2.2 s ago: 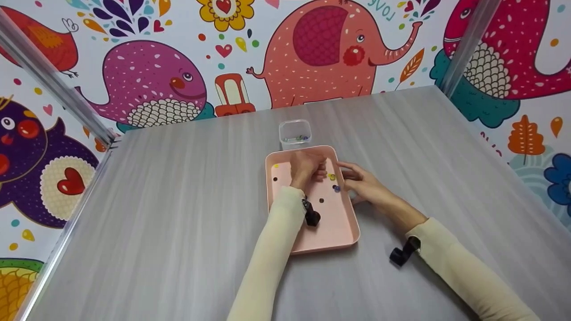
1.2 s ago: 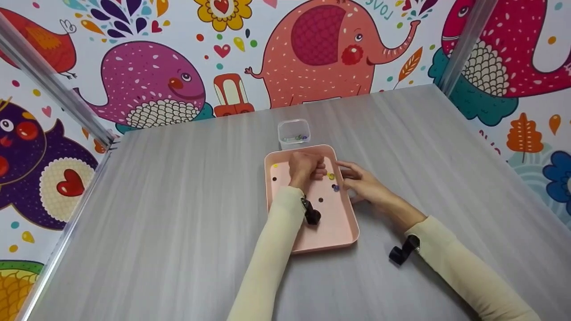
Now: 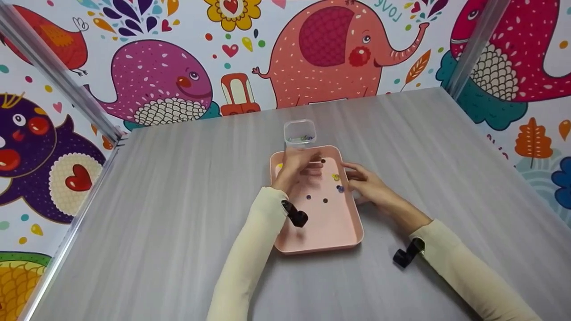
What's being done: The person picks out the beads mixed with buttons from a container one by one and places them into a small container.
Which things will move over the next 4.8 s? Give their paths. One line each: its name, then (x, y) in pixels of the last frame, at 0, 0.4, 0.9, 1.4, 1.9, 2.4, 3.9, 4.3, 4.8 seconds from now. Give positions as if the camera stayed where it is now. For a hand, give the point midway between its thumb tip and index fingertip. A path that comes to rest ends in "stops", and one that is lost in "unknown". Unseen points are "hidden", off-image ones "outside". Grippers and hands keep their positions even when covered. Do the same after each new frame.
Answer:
left hand: (318, 156) (314, 150) (302, 142) (292, 138) (289, 137) (289, 139) (300, 150) (308, 154) (314, 160)

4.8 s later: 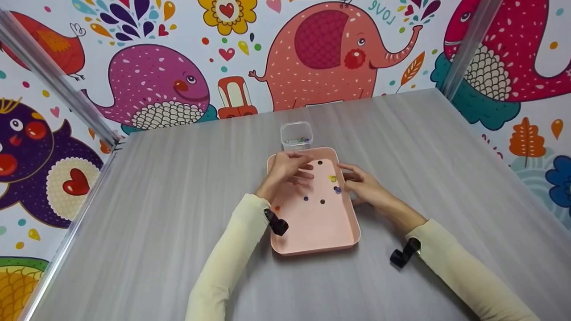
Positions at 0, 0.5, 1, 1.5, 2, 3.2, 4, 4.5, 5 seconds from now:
left hand: (310, 162) (321, 171) (328, 178) (331, 180) (333, 182) (330, 180) (318, 165) (304, 148) (293, 142)

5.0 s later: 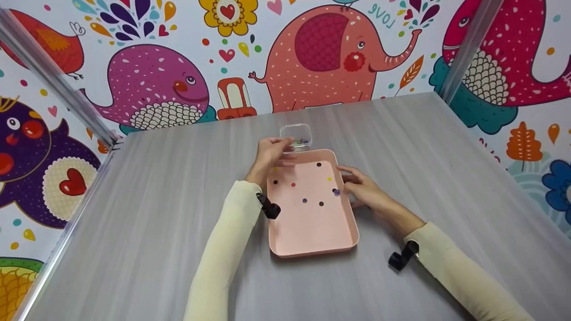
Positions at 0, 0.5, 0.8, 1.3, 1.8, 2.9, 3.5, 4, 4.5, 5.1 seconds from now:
left hand: (292, 144) (289, 144) (289, 145) (288, 148) (294, 149) (318, 164) (328, 180) (333, 190) (336, 194) (336, 197)

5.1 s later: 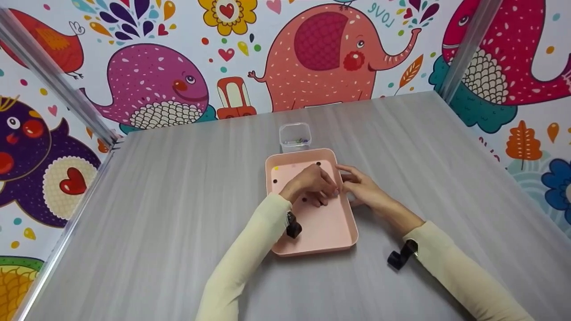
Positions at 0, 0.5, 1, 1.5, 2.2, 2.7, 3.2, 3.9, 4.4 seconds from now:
left hand: (335, 196) (335, 195) (333, 192) (324, 179) (315, 161) (302, 149) (292, 146) (286, 146) (285, 146)

